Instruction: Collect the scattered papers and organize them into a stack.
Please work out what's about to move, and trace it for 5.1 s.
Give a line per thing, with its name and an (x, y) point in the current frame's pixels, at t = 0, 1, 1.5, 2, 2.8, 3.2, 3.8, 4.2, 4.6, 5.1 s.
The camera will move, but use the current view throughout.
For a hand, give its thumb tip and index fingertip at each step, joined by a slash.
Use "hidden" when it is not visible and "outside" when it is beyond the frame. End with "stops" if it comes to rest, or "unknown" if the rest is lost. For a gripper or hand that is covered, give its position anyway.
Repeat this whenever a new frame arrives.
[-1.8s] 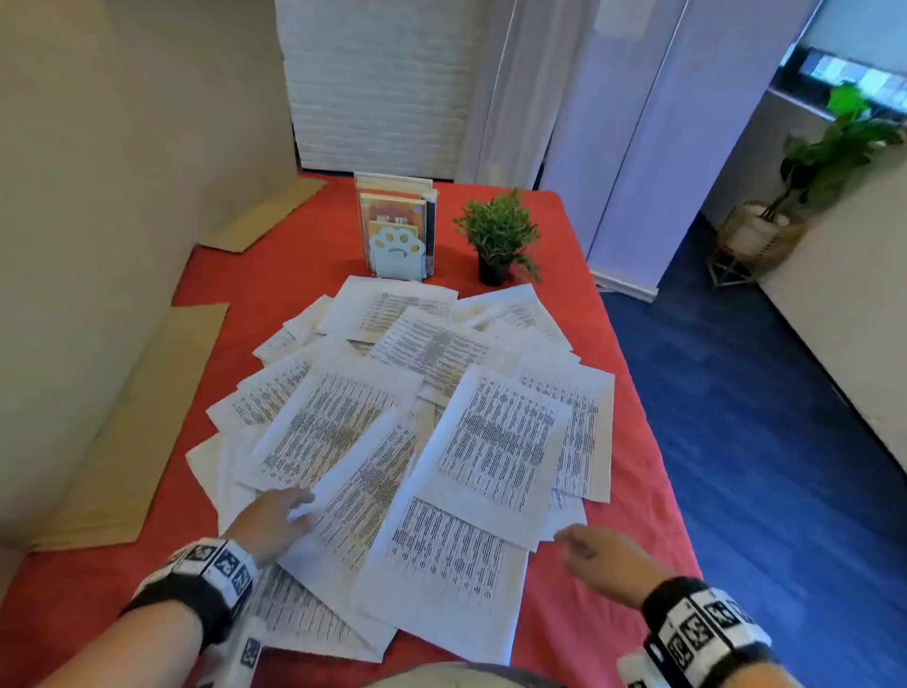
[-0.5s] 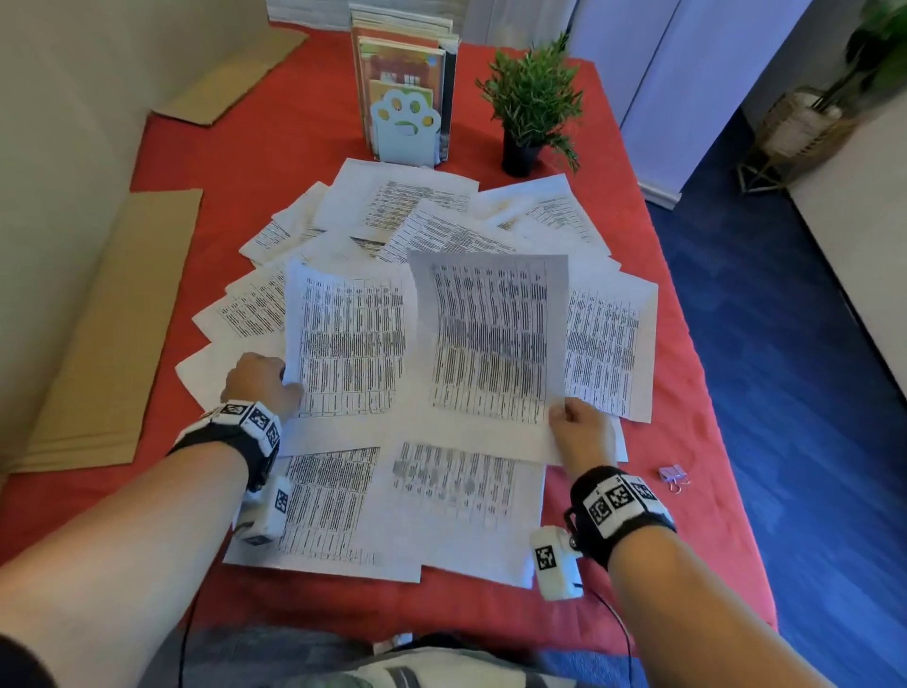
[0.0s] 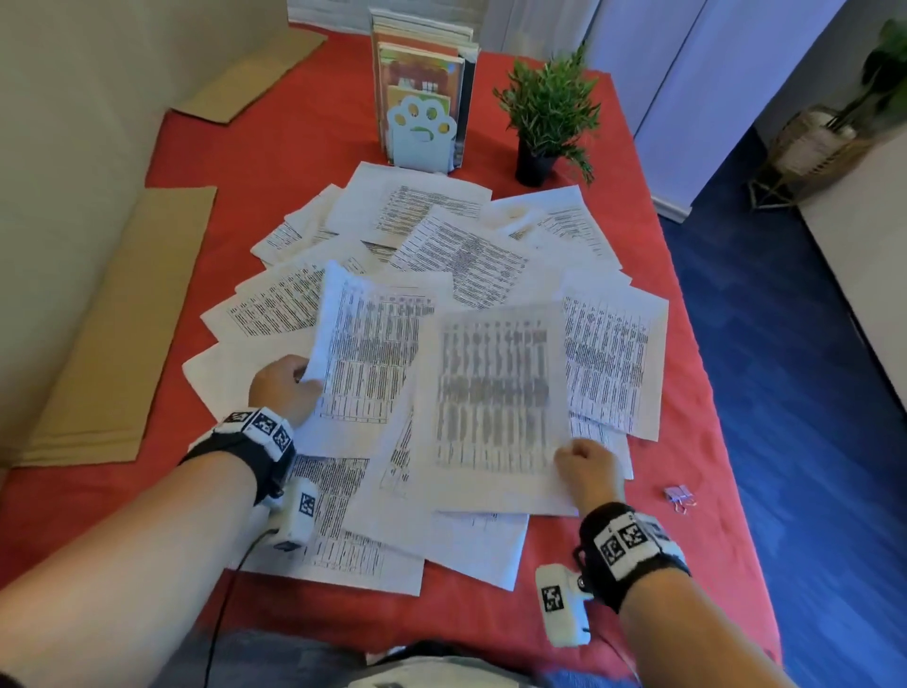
stack of printed papers: (492, 404) (413, 454) (412, 442) (383, 424) (427, 418) (412, 419) (378, 405) (394, 422) (382, 411) (450, 409)
printed paper sheet: (371, 357) (321, 427) hidden hidden hidden hidden hidden hidden hidden hidden
printed paper sheet: (609, 355) (609, 355) (609, 355) (609, 355) (609, 355) (596, 352) (537, 397) (531, 401) (617, 321) (446, 391)
left hand: (315, 381)/(316, 370) (310, 480)/(295, 424) (289, 443)/(258, 422) (266, 475)/(249, 455) (340, 418)/(344, 413) (355, 425)/(332, 379) (317, 424)/(308, 398) (332, 431)/(317, 412) (324, 423)/(316, 406) (378, 404)/(378, 413)
right hand: (565, 456)/(558, 460) (500, 467)/(493, 455) (482, 429)/(482, 420) (448, 411)/(450, 401) (534, 457)/(521, 419) (568, 424)/(561, 378) (552, 460)/(526, 434) (605, 423)/(609, 415) (696, 378)/(695, 383) (510, 430)/(516, 405)

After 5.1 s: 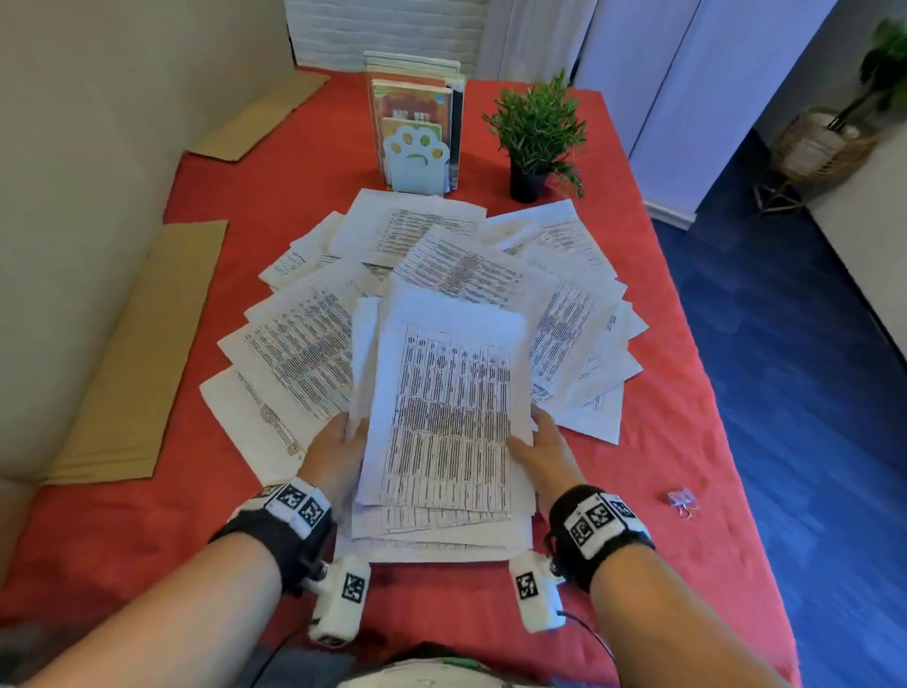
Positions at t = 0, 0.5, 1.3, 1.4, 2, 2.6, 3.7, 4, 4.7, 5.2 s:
stack of printed papers: (444, 418) (461, 445) (421, 442) (427, 441) (460, 429) (471, 429) (430, 385) (440, 345) (437, 395) (437, 378)
printed paper sheet: (300, 348) (306, 357) (275, 400) (277, 406) (344, 362) (285, 414) hidden hidden hidden hidden
left hand: (375, 417)/(376, 425) (319, 416)/(312, 409) (297, 471)/(258, 450) (282, 475)/(239, 464) (317, 380)/(322, 397) (213, 451)/(208, 459) (354, 419)/(349, 396) (375, 394)/(349, 345) (374, 392)/(348, 348) (373, 389)/(361, 345)
right hand: (505, 438)/(512, 413) (534, 468)/(523, 457) (490, 453)/(488, 442) (498, 453)/(494, 437) (522, 444)/(516, 433) (545, 444)/(540, 404) (504, 447)/(489, 402) (499, 406)/(501, 364) (481, 423)/(486, 394) (482, 400)/(484, 396)

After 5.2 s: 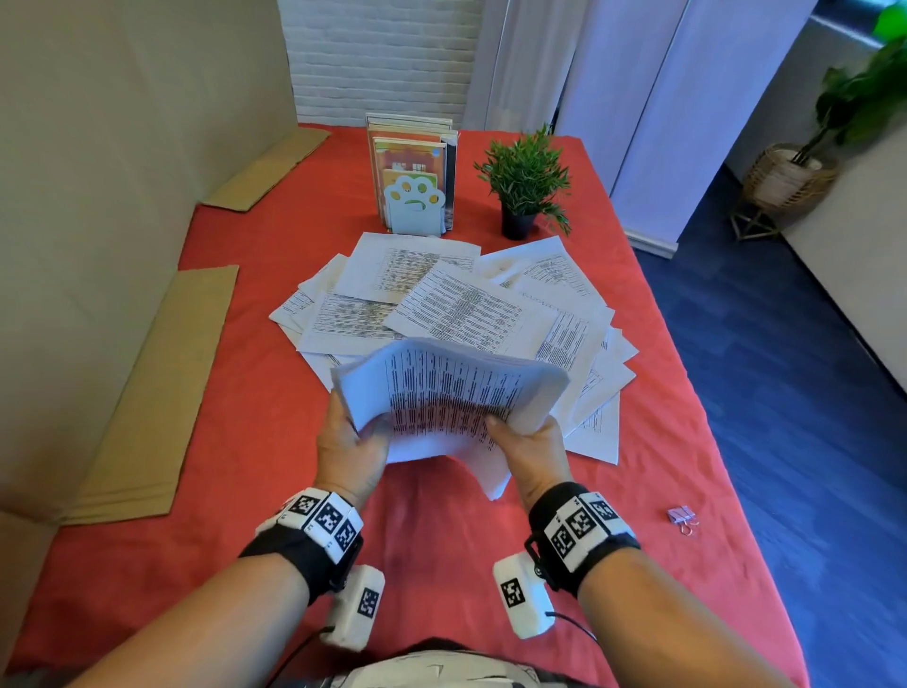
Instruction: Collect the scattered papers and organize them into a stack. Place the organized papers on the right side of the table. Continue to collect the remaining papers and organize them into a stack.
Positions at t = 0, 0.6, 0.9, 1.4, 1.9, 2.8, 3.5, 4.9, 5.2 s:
stack of printed papers: (446, 404) (426, 394) (376, 428) (334, 442) (337, 437) (604, 385) (617, 380) stops
stack of printed papers: hidden hidden hidden hidden hidden (417, 423) (406, 428) (429, 533) (429, 533)
printed paper sheet: (468, 312) (468, 312) (468, 312) (443, 323) (410, 360) (349, 372) (359, 369) hidden hidden
left hand: (386, 417)/(375, 377) (375, 428)/(363, 400) (336, 457)/(322, 438) (295, 474)/(281, 455) (297, 471)/(282, 453) (355, 420)/(326, 430) (357, 409)/(344, 407) (278, 379)/(256, 385) (276, 363)/(258, 385)
right hand: (488, 425)/(490, 420) (472, 421)/(476, 429) (579, 389)/(598, 373) (557, 371)/(548, 343) (468, 392)/(467, 359) (681, 395)/(676, 379) (475, 430)/(482, 430) (506, 376)/(497, 356) (491, 329)/(499, 306)

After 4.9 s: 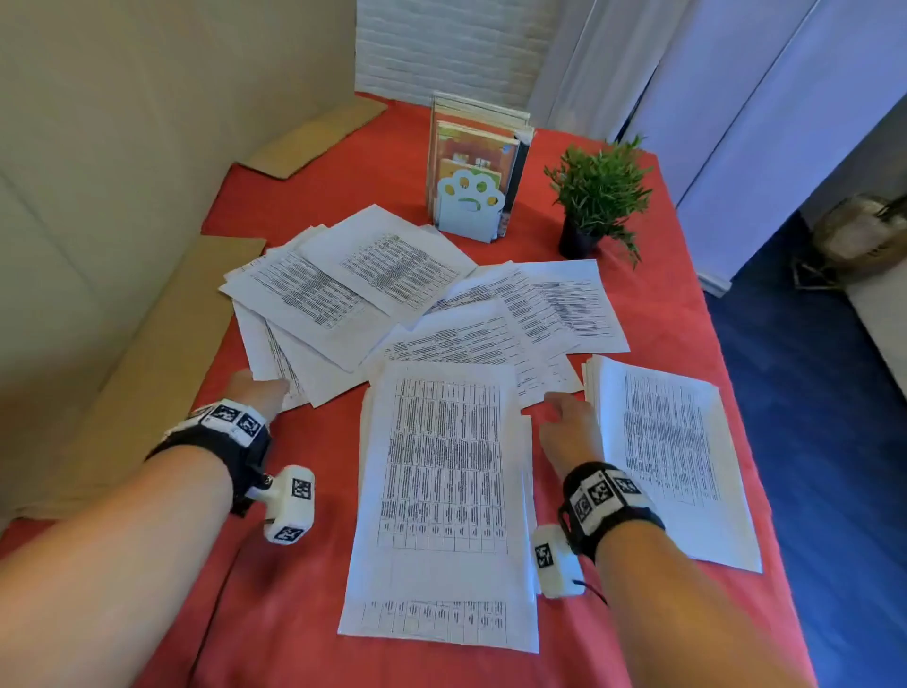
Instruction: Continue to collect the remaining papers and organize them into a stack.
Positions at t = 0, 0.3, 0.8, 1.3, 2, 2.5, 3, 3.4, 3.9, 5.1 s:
stack of printed papers: (444, 496) (444, 496) (444, 496) (444, 496) (444, 496) (444, 496) (444, 496) (435, 587) (433, 558) (445, 540)
printed paper sheet: (571, 306) (571, 306) (571, 306) (571, 306) (571, 306) (539, 315) (411, 578) (424, 548) (434, 531) hidden
printed paper sheet: (388, 261) (388, 261) (373, 270) (323, 328) stops
printed paper sheet: (305, 298) (305, 298) (291, 303) (204, 380) (186, 394) stops
left hand: (286, 382)/(262, 383) (288, 362)/(264, 381) (294, 398)/(264, 346) (251, 541)/(234, 472) (371, 470)/(346, 398) (363, 481)/(344, 407) (291, 427)/(312, 443) (329, 570)/(328, 506) (353, 567)/(348, 520) (353, 525)/(337, 506)
right hand: (547, 426)/(539, 399) (536, 365)/(548, 338) (508, 383)/(499, 350) (482, 455)/(464, 418) (479, 355)/(459, 350) (491, 361)/(487, 342) (497, 476)/(472, 452) (529, 567)/(494, 566) (499, 576)/(503, 561) (520, 555)/(519, 541)

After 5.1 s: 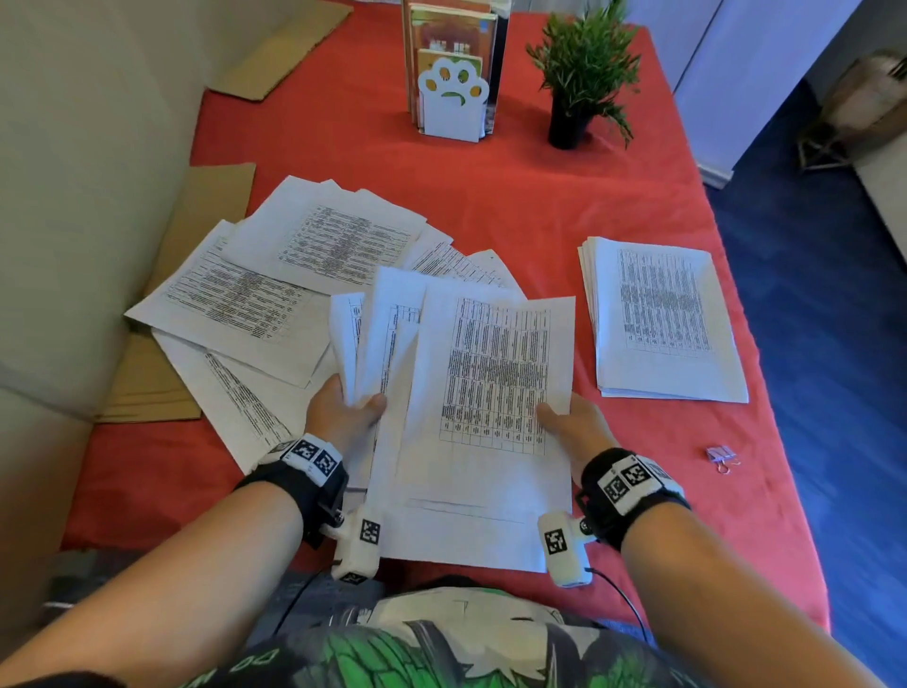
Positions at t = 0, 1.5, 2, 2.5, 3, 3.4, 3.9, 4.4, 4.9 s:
stack of printed papers: (468, 418) (488, 382) (471, 402) (485, 420) (481, 397) (466, 389) (474, 395) (482, 404) (457, 403)
printed paper sheet: (326, 238) (248, 271) (280, 278) (311, 285) (375, 329) (399, 314) hidden hidden hidden
printed paper sheet: (234, 299) (234, 299) (234, 299) (234, 299) (234, 299) (234, 299) (234, 299) (324, 345) (358, 317)
left hand: (385, 395)/(368, 383) (277, 340)/(252, 340) unknown
right hand: (534, 407)/(532, 399) (529, 385)/(529, 361) (509, 390)/(507, 367) (528, 399)/(525, 377) (522, 393)/(529, 366) (528, 385)/(555, 357) (524, 395)/(516, 374) (533, 382)/(538, 363) (503, 388)/(506, 367)

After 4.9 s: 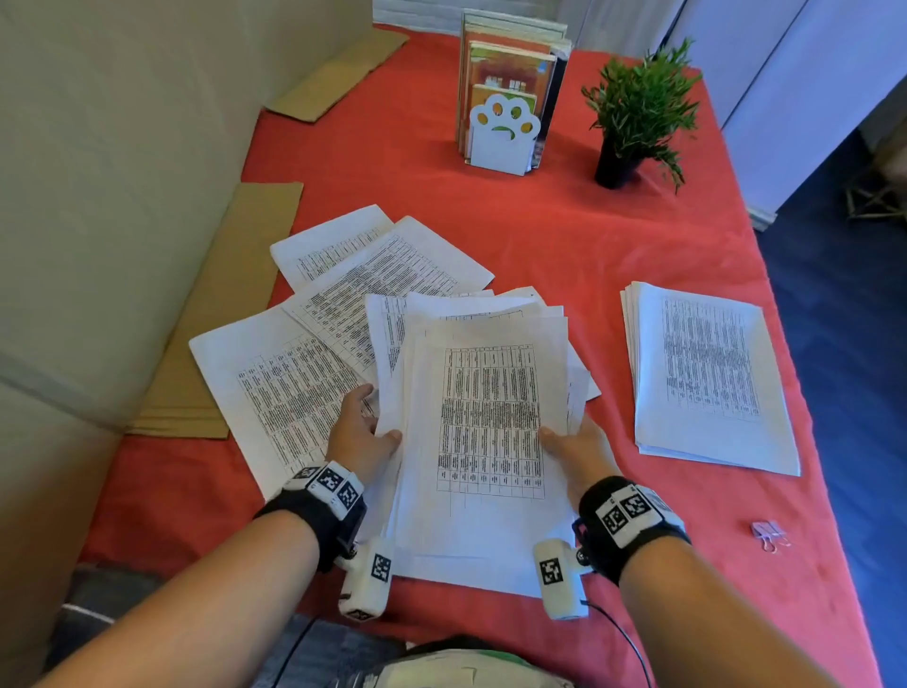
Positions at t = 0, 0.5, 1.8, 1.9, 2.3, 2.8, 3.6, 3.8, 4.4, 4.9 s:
stack of printed papers: (482, 440) (494, 432) (505, 424) (512, 427) (503, 457) (512, 441) (492, 415) (504, 404) (510, 412) (501, 453)
printed paper sheet: (380, 284) (380, 284) (373, 322) (355, 332) (340, 359) (352, 399) hidden hidden hidden hidden
printed paper sheet: (276, 394) (276, 394) (276, 394) (276, 394) (276, 394) (276, 394) (276, 394) (299, 368) (295, 269) (429, 298)
left hand: (398, 430)/(373, 386) (380, 430)/(382, 382) (347, 400)/(347, 366) (329, 407)/(329, 376) (250, 422)/(290, 387) (272, 392)/(323, 381) (281, 410)/(246, 369) (269, 427)/(212, 407) (227, 329)/(211, 336) (352, 330)/(356, 334)
right hand: (537, 437)/(542, 415) (559, 436)/(560, 412) (576, 443)/(576, 419) (582, 441)/(585, 404) (572, 434)/(557, 417) (577, 430)/(568, 406) (552, 417)/(551, 400) (554, 413)/(558, 412) (593, 420)/(594, 389) (579, 442)/(624, 389)

